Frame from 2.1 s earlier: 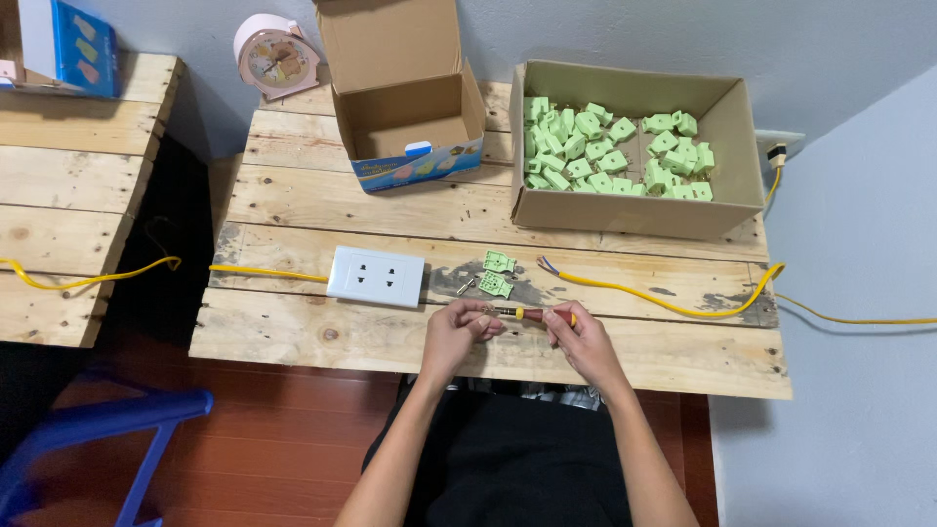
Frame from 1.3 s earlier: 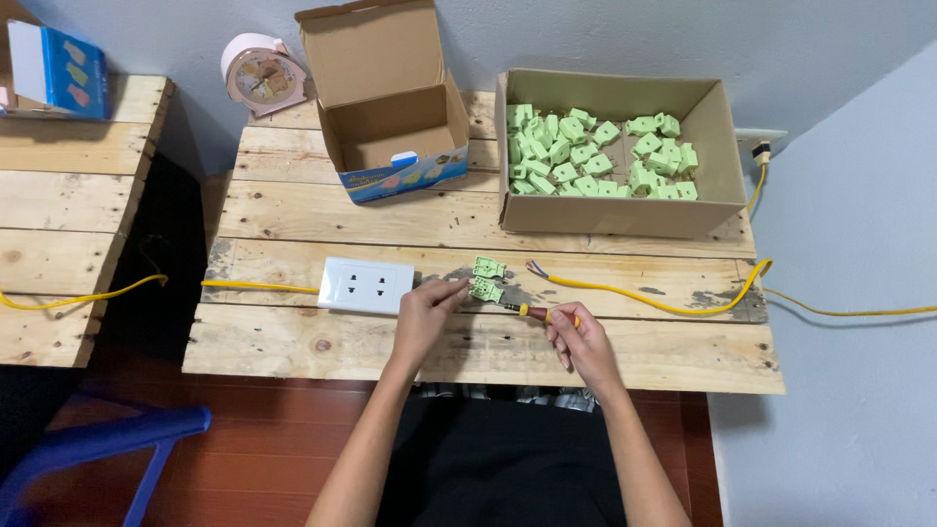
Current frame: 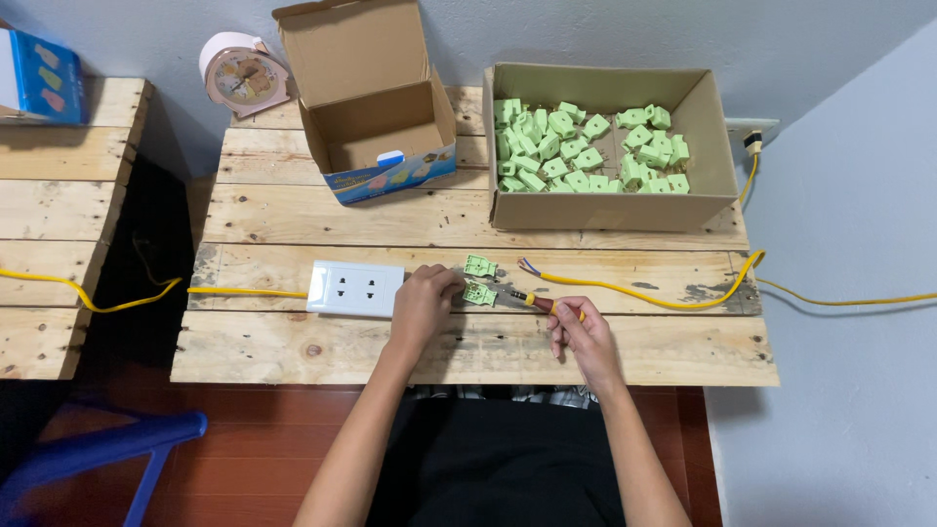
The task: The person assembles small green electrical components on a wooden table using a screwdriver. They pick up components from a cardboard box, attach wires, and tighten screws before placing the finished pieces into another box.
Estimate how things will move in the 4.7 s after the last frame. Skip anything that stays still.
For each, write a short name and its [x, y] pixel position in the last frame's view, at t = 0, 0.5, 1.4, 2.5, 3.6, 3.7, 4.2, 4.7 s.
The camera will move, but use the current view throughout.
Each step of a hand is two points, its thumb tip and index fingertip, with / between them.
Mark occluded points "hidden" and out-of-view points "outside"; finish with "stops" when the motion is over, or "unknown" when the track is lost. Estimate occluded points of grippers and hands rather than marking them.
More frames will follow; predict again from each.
red and yellow screwdriver: [537, 302] [539, 301] [540, 302] [520, 316] stops
left hand: [455, 286]/[461, 288] [445, 278]/[457, 287] [450, 311]/[443, 306] [475, 317]/[474, 309] [476, 324]/[476, 314] stops
right hand: [560, 307]/[553, 304] [560, 306]/[553, 303] [561, 307]/[554, 302] [539, 320]/[531, 311] [536, 327]/[540, 314] [537, 322]/[533, 323] [538, 327]/[543, 312] [533, 330]/[543, 301]

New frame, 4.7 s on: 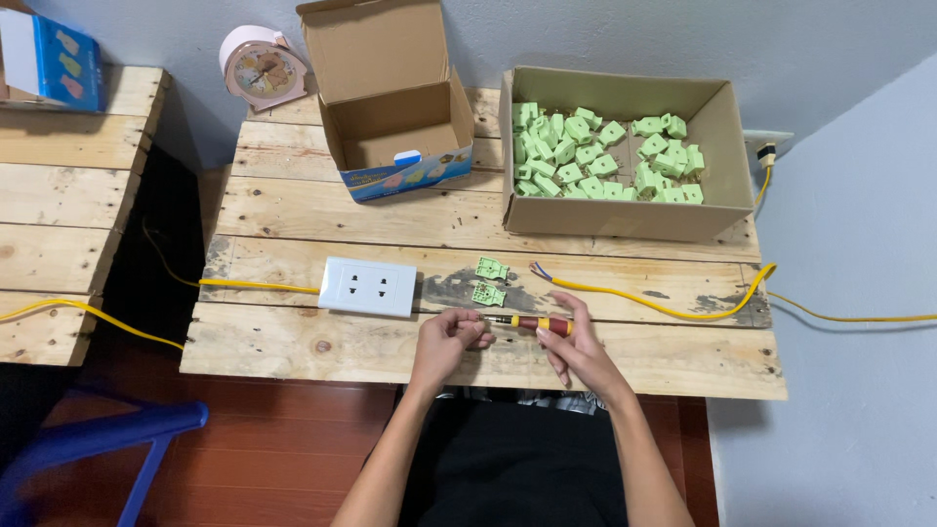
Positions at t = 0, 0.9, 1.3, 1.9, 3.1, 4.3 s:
metal plug pin: [482, 316] [480, 319] [481, 317] [481, 317] [483, 318] [464, 289]
left hand: [483, 326]/[482, 318] [483, 328]/[481, 319] [484, 328]/[482, 317] [484, 329]/[482, 319] [484, 329]/[482, 317] [454, 298]/[463, 295]
right hand: [541, 333]/[552, 305] [539, 337]/[544, 316] [544, 334]/[546, 329] [545, 329]/[549, 324] [544, 327]/[540, 323] [564, 315]/[558, 312]

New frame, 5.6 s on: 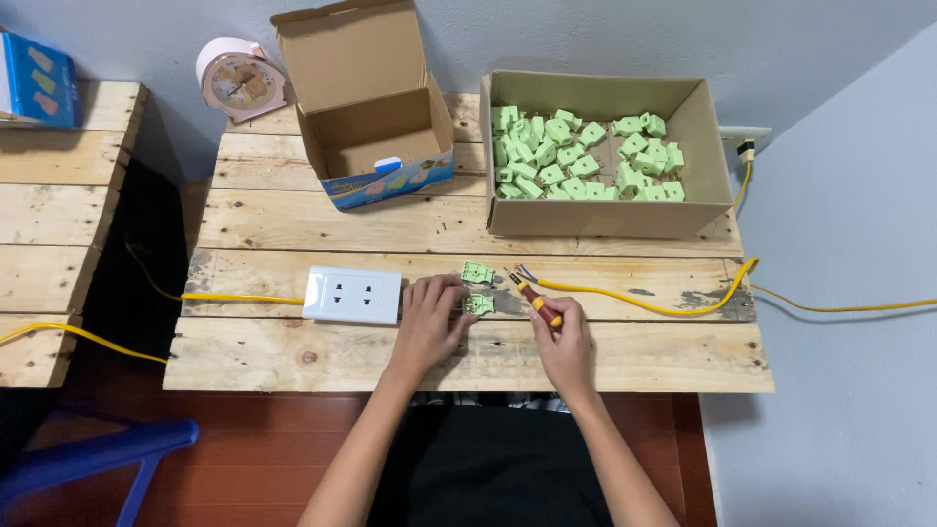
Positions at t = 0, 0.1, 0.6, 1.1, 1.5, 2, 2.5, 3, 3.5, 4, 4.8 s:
green plug shell half: [477, 274] [477, 274] [477, 270] [467, 283] [476, 288] [470, 303] [470, 295] [482, 292] [486, 286] [488, 287] [477, 282]
green plug shell half: [477, 305] [477, 305] [477, 305] [477, 305] [477, 305] [470, 307] [469, 298] [482, 295] [486, 289] [488, 290] [476, 284]
left hand: [476, 317]/[467, 294] [476, 319]/[466, 295] [473, 321]/[459, 275] [473, 321]/[454, 273] [476, 330]/[446, 268] [487, 355]/[439, 267] [448, 247]/[435, 229] [441, 229]/[430, 232] [487, 290]/[480, 287] [490, 285]/[481, 276] [474, 299]/[471, 283]
right hand: [531, 315]/[546, 309] [527, 313]/[540, 303] [479, 284]/[484, 266] [464, 292]/[472, 282] [472, 302]/[477, 289] [471, 320]/[467, 308] [474, 301]/[480, 286] [495, 291]/[481, 283] [498, 287]/[493, 279] [499, 289]/[497, 284] [480, 292]/[486, 286]

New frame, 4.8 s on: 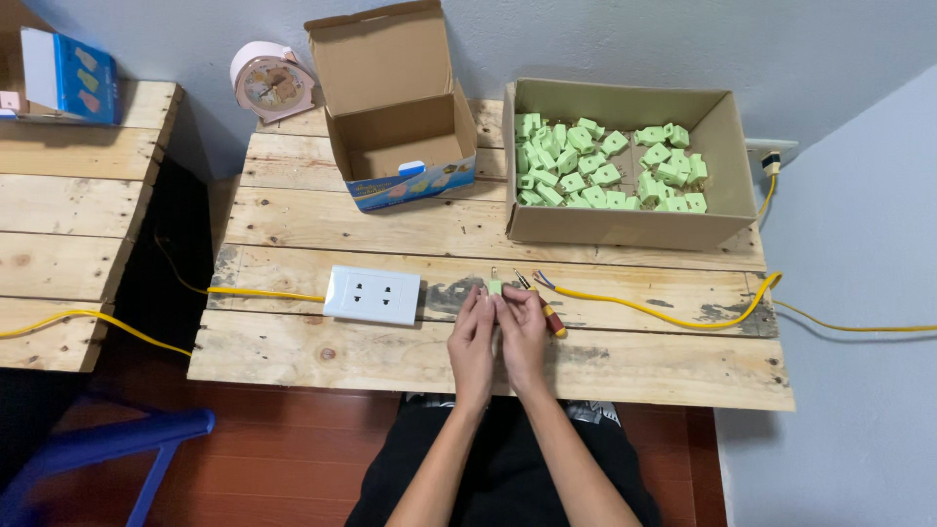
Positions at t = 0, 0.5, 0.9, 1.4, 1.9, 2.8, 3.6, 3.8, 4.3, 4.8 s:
red and yellow screwdriver: [543, 305] [543, 305] [543, 305] [543, 305] [543, 305] [522, 326] [526, 315] [529, 315] [535, 321] [534, 324]
green plug shell half: [493, 288] [459, 288] [461, 290] [466, 295] [471, 298] [478, 300] [489, 302] [490, 304] stops
green plug shell half: [493, 290] [459, 289] [461, 290] [466, 295] [471, 298] [478, 300] [489, 302] [490, 304] stops
left hand: [491, 305]/[488, 289] [450, 292]/[461, 288] [448, 293]/[465, 291] [455, 290]/[468, 297] [457, 292]/[470, 299] [470, 304]/[479, 305] [480, 303]/[488, 308] [481, 302]/[489, 308] [490, 306]/[493, 306] [487, 308]/[492, 306]
right hand: [496, 298]/[503, 292] [469, 244]/[469, 239] [466, 234]/[469, 236] [468, 293]/[470, 295] [482, 306]/[481, 296] [535, 341]/[530, 318] [537, 322]/[533, 296] [529, 326]/[539, 301] [545, 332]/[556, 311] [554, 326]/[561, 337]

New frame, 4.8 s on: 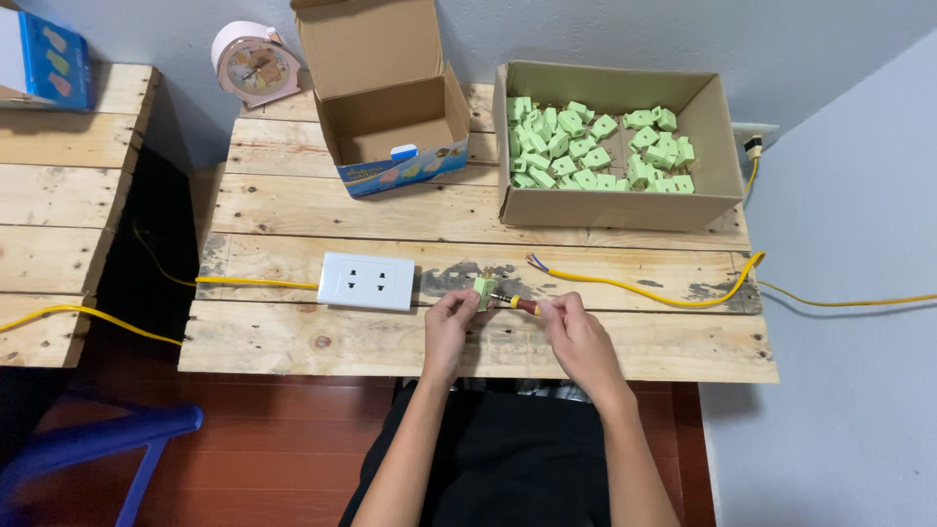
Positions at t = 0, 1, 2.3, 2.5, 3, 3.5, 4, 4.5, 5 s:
red and yellow screwdriver: [524, 305] [521, 310] [525, 308] [524, 309] [525, 309] [523, 313] [526, 311] [533, 298] [543, 297]
green plug shell half: [485, 290] [481, 291] [484, 291] [484, 293] [487, 292] [484, 291] [488, 293] [466, 270] [422, 98]
green plug shell half: [485, 290] [481, 291] [484, 291] [484, 293] [487, 292] [484, 291] [488, 293] [466, 270] [422, 98]
left hand: [478, 291]/[482, 289] [473, 290]/[479, 295] [479, 292]/[483, 293] [478, 292]/[482, 293] [482, 294]/[484, 292] [478, 295]/[482, 292] [483, 297]/[484, 292] [460, 275]/[456, 261] [424, 96]/[415, 96]
right hand: [544, 306]/[550, 317] [532, 319]/[546, 319] [536, 321]/[552, 305] [540, 310]/[554, 319] [536, 311]/[549, 321] [540, 305]/[535, 325] [539, 306]/[546, 318] [554, 300]/[553, 303] [562, 297]/[560, 300]

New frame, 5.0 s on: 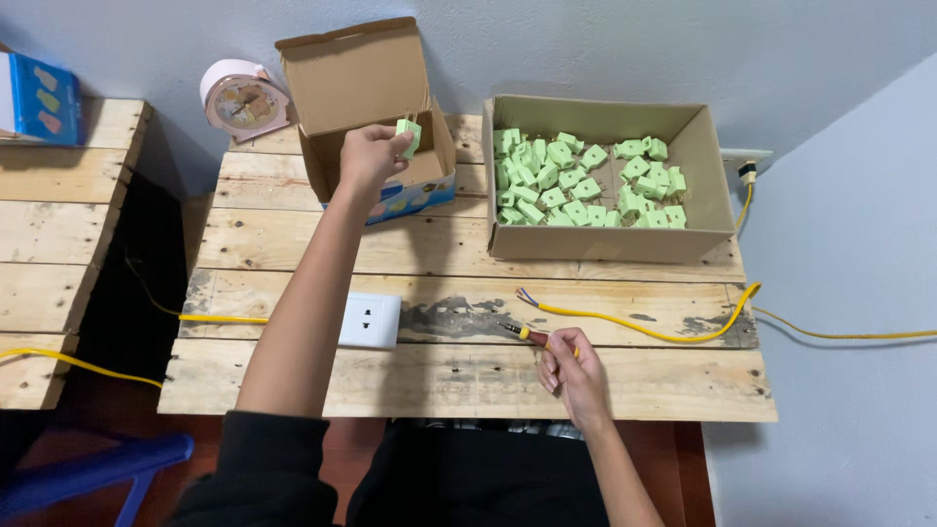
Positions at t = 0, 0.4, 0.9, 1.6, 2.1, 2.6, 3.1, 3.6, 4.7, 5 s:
red and yellow screwdriver: [533, 337] [536, 336] [540, 335] [540, 334] [542, 335] [545, 335] [551, 338] [526, 359] [508, 366] [508, 364]
green plug shell half: [408, 138] [424, 161] [432, 164] [435, 172] stops
green plug shell half: [408, 138] [424, 161] [432, 164] [435, 172] stops
green two-pin plug: hidden hidden hidden hidden hidden [524, 168] [470, 300] [467, 326] [475, 332] [478, 332]
left hand: [411, 136]/[402, 135] [425, 157]/[404, 157] [436, 162]/[408, 166] [439, 150]/[408, 173] [534, 176]/[525, 149] [528, 165]/[527, 172] [466, 310]/[460, 295] [458, 325]/[482, 319] [465, 328]/[486, 323] [470, 328]/[490, 324]
right hand: [553, 337]/[551, 339] [552, 338]/[554, 341] [557, 340]/[558, 341] [554, 338]/[556, 340] [559, 342]/[560, 345] [562, 342]/[562, 346] [568, 351]/[571, 348] [540, 370]/[548, 365] [506, 375]/[519, 370] [505, 374]/[518, 366]

